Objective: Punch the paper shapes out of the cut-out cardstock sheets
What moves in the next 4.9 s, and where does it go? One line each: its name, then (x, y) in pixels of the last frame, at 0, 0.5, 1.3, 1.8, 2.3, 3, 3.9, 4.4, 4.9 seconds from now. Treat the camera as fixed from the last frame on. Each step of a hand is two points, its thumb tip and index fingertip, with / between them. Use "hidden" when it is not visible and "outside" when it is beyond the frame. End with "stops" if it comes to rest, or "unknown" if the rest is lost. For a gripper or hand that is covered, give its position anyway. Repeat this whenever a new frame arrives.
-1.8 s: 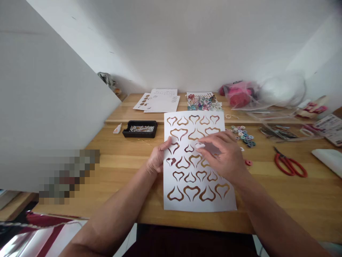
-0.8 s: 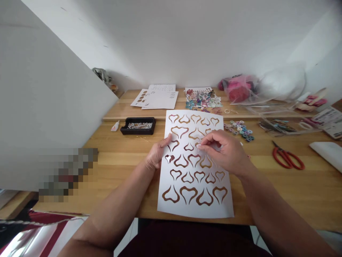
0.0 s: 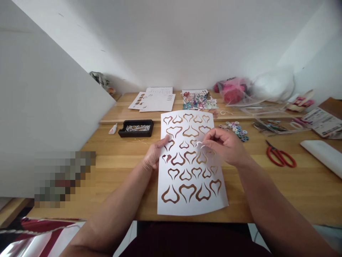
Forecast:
white cardstock sheet with heart cut-outs: (190, 158) (189, 158) (189, 159) (166, 131) (159, 130) (182, 149) (182, 149) (181, 144) (179, 145)
small white paper heart outline: (200, 144) (196, 145) (212, 131) (214, 132) (205, 129) hidden hidden hidden hidden
left hand: (170, 138)/(183, 141) (170, 137)/(182, 140) (169, 138)/(180, 140) (141, 122)/(151, 116) (134, 122)/(143, 116) (155, 128)/(168, 129) (158, 129)/(169, 130) (157, 128)/(168, 129) (155, 126)/(164, 126)
right hand: (204, 141)/(207, 143) (196, 144)/(198, 144) (213, 128)/(214, 131) (215, 131)/(216, 132) (205, 130)/(205, 131) (198, 125)/(194, 127) (193, 143)/(190, 136) (192, 144)/(190, 135) (191, 144)/(189, 138)

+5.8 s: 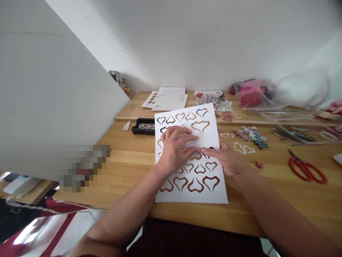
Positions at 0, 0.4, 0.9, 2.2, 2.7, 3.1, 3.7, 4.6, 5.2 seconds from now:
white cardstock sheet with heart cut-outs: (189, 151) (190, 152) (190, 154) (191, 156) (194, 159) (194, 159) (192, 162) (214, 154) (291, 133)
small white paper heart outline: (194, 143) (197, 142) (197, 144) (198, 143) (200, 145) (203, 145) (203, 148) (180, 129) (210, 130)
left hand: (199, 148)/(197, 138) (198, 147)/(196, 138) (196, 143)/(196, 141) (192, 142)/(194, 142) (195, 148)/(201, 148) (196, 151)/(203, 150) (198, 150)/(202, 148) (182, 129)/(180, 131) (210, 129)/(210, 128)
right hand: (200, 150)/(198, 144) (201, 148)/(197, 142) (200, 149)/(196, 146) (202, 150)/(197, 147) (204, 144)/(199, 144) (206, 141)/(203, 142) (203, 143)/(199, 146) (230, 137)/(226, 136) (319, 134)/(316, 121)

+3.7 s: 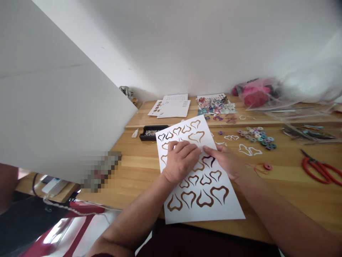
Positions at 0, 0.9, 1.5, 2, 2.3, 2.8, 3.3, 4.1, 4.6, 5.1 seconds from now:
white cardstock sheet with heart cut-outs: (193, 165) (215, 156) (293, 132) (289, 132) (280, 134) (222, 154) (201, 152) (196, 152) stops
small white paper heart outline: (201, 151) (179, 134) (212, 133) (211, 134) (211, 134) hidden hidden hidden hidden hidden
left hand: (197, 152)/(201, 151) (181, 134)/(180, 135) (212, 132)/(212, 131) (211, 133)/(214, 133) (209, 125)/(210, 126) (203, 140)/(203, 142) (182, 140)/(183, 141) (175, 138)/(179, 142) stops
right hand: (202, 146)/(199, 149) (228, 139)/(226, 139) (322, 131)/(316, 118) (318, 130)/(309, 119) (307, 131)/(299, 121) (250, 139)/(244, 140) (222, 144)/(220, 141) (211, 144)/(213, 142) stops

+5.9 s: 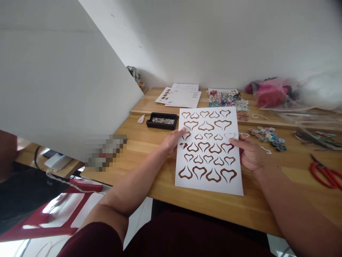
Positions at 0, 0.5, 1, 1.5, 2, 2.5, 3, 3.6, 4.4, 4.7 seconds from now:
left hand: (186, 128)/(190, 132) (189, 132)/(190, 134) (190, 137)/(191, 135) (191, 144)/(192, 135) (193, 143)/(194, 134) (191, 133)/(193, 132) (188, 133)/(192, 133) (186, 131)/(190, 132) stops
right hand: (228, 140)/(229, 136) (230, 139)/(232, 137) (231, 138)/(234, 135) (231, 137)/(235, 135) (232, 137)/(235, 135) (233, 137)/(235, 134) (234, 137)/(240, 125) (230, 139)/(229, 132) (231, 138)/(232, 135) (237, 137)/(235, 135)

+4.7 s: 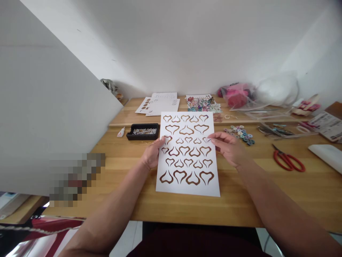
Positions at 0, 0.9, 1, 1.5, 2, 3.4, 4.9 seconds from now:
white cardstock sheet with heart cut-outs: (188, 150) (188, 150) (188, 151) (189, 151) (191, 147) (153, 123) (137, 106)
small white paper heart outline: (207, 139) (208, 140) (209, 140) (210, 139) (213, 137) (200, 132) (200, 132)
left hand: (165, 139)/(170, 138) (166, 138)/(172, 138) (167, 138)/(173, 139) (177, 151)/(176, 143) (179, 155)/(177, 146) (152, 130)/(147, 128) (126, 120)/(130, 124)
right hand: (210, 139)/(210, 138) (204, 142)/(205, 141) (204, 141)/(206, 140) (205, 141)/(207, 141) (209, 137)/(211, 138) (200, 128)/(201, 128) (206, 143)/(205, 141)

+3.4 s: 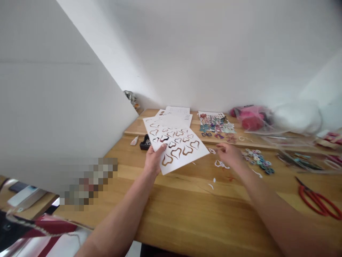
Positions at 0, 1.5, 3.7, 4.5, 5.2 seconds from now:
white cardstock sheet with heart cut-outs: (174, 141) (163, 123) (147, 119) stops
white cardstock sheet with petal cut-outs: (175, 120) (175, 120) (175, 120) (175, 120) (184, 128)
left hand: (167, 145)/(162, 141) (144, 132)/(146, 136) (138, 127)/(137, 127) (158, 118)/(156, 117) (165, 127)/(159, 128)
right hand: (214, 148)/(214, 147) (221, 165)/(220, 163) unknown

